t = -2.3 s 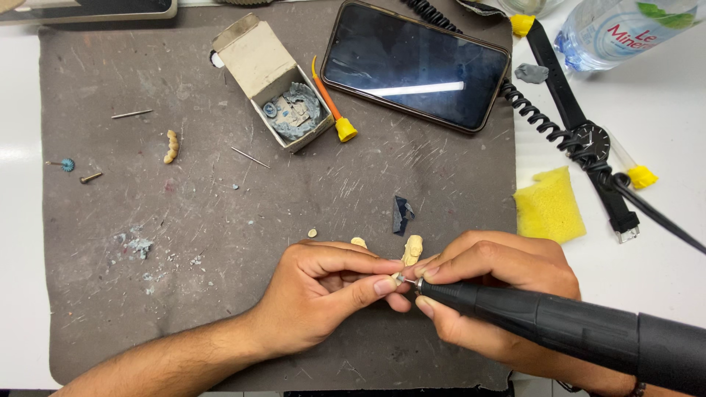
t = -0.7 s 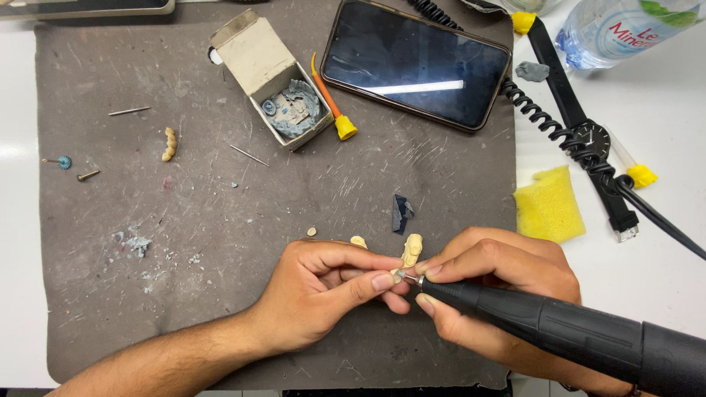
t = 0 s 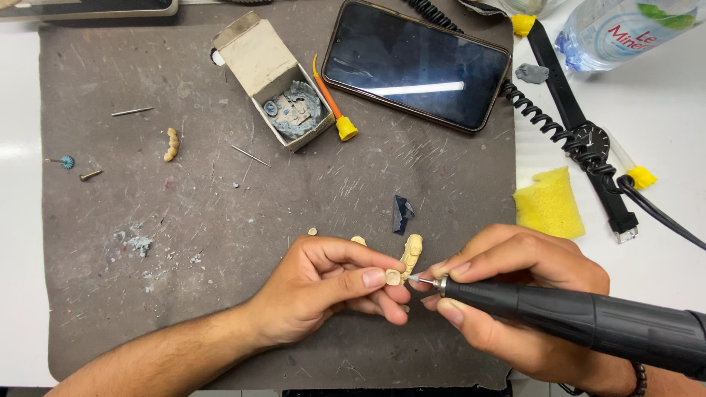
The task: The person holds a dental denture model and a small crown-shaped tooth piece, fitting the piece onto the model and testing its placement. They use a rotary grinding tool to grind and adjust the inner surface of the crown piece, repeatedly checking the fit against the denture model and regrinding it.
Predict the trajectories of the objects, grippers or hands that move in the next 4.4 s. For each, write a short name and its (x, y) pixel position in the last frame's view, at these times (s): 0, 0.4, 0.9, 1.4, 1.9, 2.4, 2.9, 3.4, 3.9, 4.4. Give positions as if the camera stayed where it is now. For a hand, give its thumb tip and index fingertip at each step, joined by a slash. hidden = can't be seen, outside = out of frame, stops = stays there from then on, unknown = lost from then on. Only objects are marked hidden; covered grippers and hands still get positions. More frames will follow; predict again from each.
black rotary grinding handpiece: (585, 316) (588, 311) (584, 307) (579, 324) (560, 353) (557, 354) (555, 353) (574, 349) (553, 350) (546, 352)
small ivory dental crown: (393, 278) (395, 321) (398, 316) (401, 312) (400, 298) (401, 298) (402, 297) (401, 301) (399, 295) (400, 290)
left hand: (371, 272)/(396, 268) (375, 314)/(401, 314) (388, 380)/(403, 373) (381, 304)/(405, 304) (378, 291)/(401, 291) (381, 293)/(400, 291) (380, 294)/(397, 290) (377, 291)/(402, 293) (379, 289)/(401, 286) (380, 286)/(398, 283)
right hand: (445, 305)/(460, 276) (463, 294)/(475, 266) (473, 289)/(485, 260) (460, 317)/(474, 277) (428, 319)/(451, 295) (423, 316)/(448, 293) (422, 317)/(446, 293) (434, 322)/(457, 297) (424, 313)/(444, 289) (425, 309)/(441, 287)

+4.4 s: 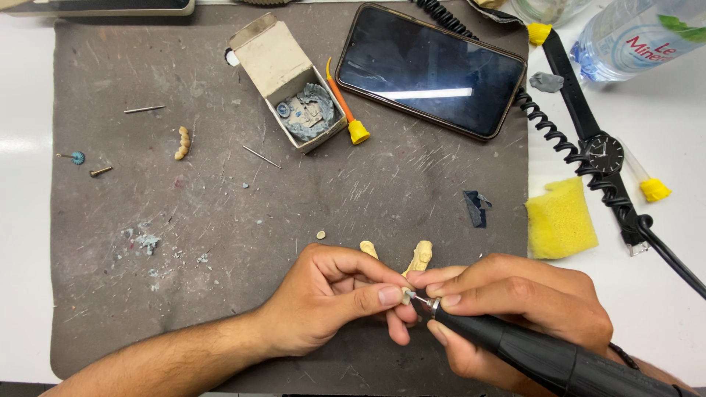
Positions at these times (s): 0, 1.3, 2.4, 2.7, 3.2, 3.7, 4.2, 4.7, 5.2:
black rotary grinding handpiece: (557, 364) (559, 359) (556, 357) (594, 349) (596, 330) (589, 353) (549, 359) (547, 359) (553, 357)
small ivory dental crown: (406, 296) (408, 297) (408, 298) (403, 292) (405, 302) (407, 313) (404, 301) stops
left hand: (386, 291)/(405, 289) (389, 295)/(406, 289) (389, 298)/(408, 288) (384, 296)/(410, 277) (391, 372)/(411, 360) (392, 327)/(403, 308) (388, 311)/(398, 292) stops
right hand: (432, 316)/(450, 294) (432, 318)/(454, 299) (434, 322)/(452, 299) (463, 321)/(484, 293) (483, 300)/(503, 271) (456, 330)/(478, 304) (425, 316)/(451, 297) (426, 321)/(448, 307) (428, 324)/(454, 304)

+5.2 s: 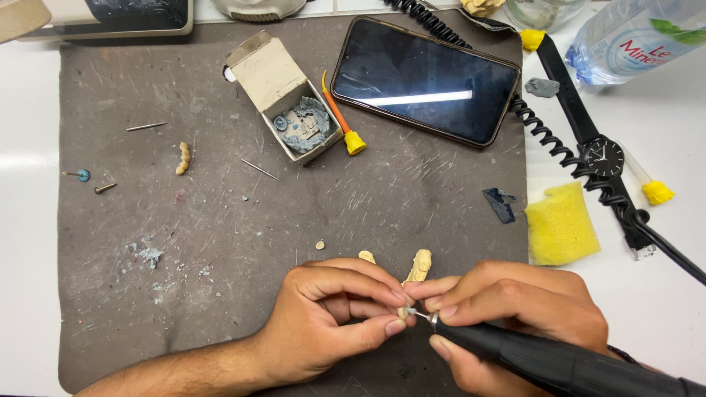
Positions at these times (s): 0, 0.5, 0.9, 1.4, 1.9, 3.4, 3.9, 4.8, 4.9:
black rotary grinding handpiece: (557, 367) (561, 363) (543, 365) (541, 360) (544, 359) (567, 371) (536, 380) (530, 383) (529, 384)
left hand: (390, 324)/(399, 306) (390, 315)/(395, 300) (392, 315)/(395, 301) (392, 317)/(396, 303) (391, 315)/(392, 306) (384, 304)/(401, 291) (387, 307)/(401, 299) (381, 308)/(390, 296) (381, 308)/(391, 296)
right hand: (430, 334)/(455, 313) (432, 324)/(453, 301) (425, 322)/(442, 301) (430, 321)/(442, 301) (427, 326)/(444, 302) (433, 328)/(459, 307) (426, 334)/(442, 312) stops

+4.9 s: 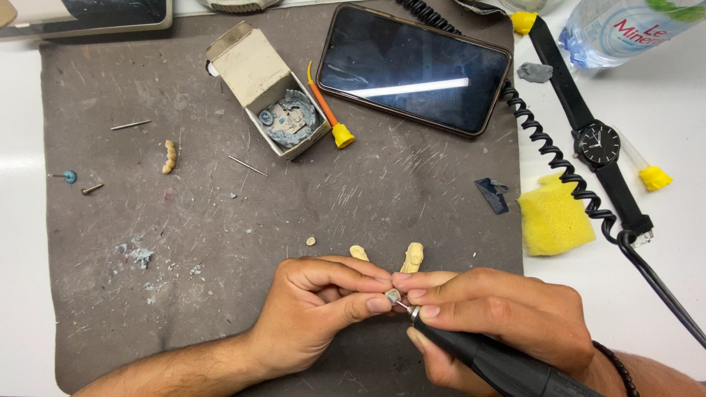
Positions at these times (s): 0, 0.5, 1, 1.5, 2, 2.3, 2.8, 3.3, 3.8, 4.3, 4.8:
black rotary grinding handpiece: (522, 376) (540, 364) (539, 365) (525, 373) (583, 339) (574, 342) (536, 375) (531, 373) (532, 373) (539, 368) (538, 370)
small ivory dental crown: (393, 296) (395, 299) (393, 298) (399, 295) (407, 365) (404, 349) (400, 325) (397, 323) (394, 320) stops
left hand: (377, 302)/(386, 290) (378, 303)/(389, 291) (379, 304)/(389, 291) (386, 306)/(389, 296) (390, 366)/(396, 354) (393, 372)/(401, 365) (386, 322)/(401, 318) (383, 320)/(397, 315) (382, 318)/(395, 310) stops
right hand: (414, 328)/(431, 306) (417, 328)/(431, 300) (421, 328)/(436, 305) (420, 323)/(437, 311) (469, 304)/(494, 276) (470, 310)/(496, 284) (444, 378)/(441, 333) (440, 378)/(433, 330) (422, 355)/(436, 322) (424, 344)/(434, 318) (424, 346)/(435, 320)

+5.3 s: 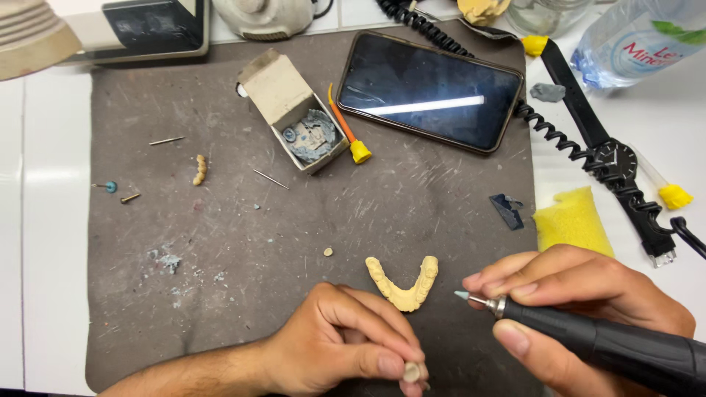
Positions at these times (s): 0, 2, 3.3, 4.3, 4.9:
black rotary grinding handpiece: (618, 345) (457, 198) stops
small ivory dental crown: (411, 373) hidden (409, 280) (407, 278) (415, 279)
yellow horseshoe-shaped dental model: (405, 297) (405, 297) (394, 254) (392, 252) (406, 278)
left hand: (393, 366)/(406, 364) (387, 263)/(390, 246) (403, 299)/(404, 285) (392, 290)/(402, 277) (397, 310)/(410, 274)
right hand: (498, 322)/(516, 292) outside (420, 288)/(419, 248) (416, 293)/(422, 267) (439, 296)/(447, 275)

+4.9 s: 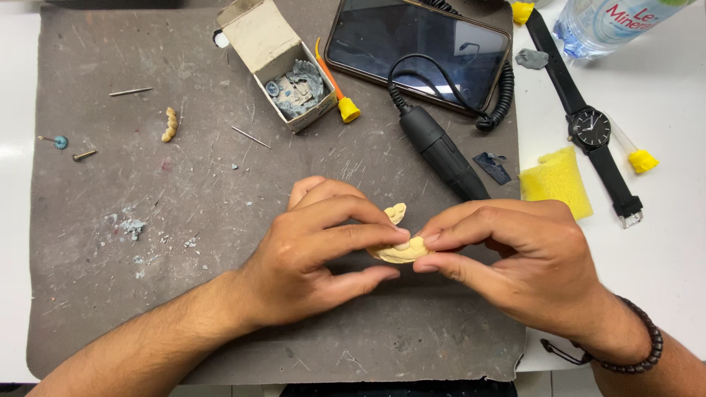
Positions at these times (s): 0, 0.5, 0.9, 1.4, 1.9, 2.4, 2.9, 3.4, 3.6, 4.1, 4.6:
small ivory dental crown: (403, 245) (406, 251) (410, 266) (418, 264) (419, 263) hidden hidden hidden (376, 300) (394, 294) (396, 286)
yellow horseshoe-shaped dental model: (394, 243) (397, 252) (399, 258) (404, 265) (403, 254) (410, 236) (415, 281) (418, 259) (404, 274) (433, 289) (431, 288)
left hand: (383, 277)/(399, 237) (392, 284)/(401, 245) (391, 279)/(395, 241) (392, 285)/(389, 240) (393, 279)/(400, 243) (396, 302)/(383, 207) (393, 287)/(393, 255) (393, 285)/(406, 213) (381, 257)/(431, 247) (396, 378)/(393, 264) (405, 314)/(393, 271)
right hand: (426, 262)/(434, 240) (430, 268)/(438, 249) (432, 289)/(442, 257) (418, 297)/(425, 252) (419, 287)/(425, 241) (436, 260)/(442, 245) (419, 268)/(439, 233) (418, 311)/(442, 248) (413, 316)/(480, 249) (433, 319)/(473, 281) (432, 323)/(462, 299)

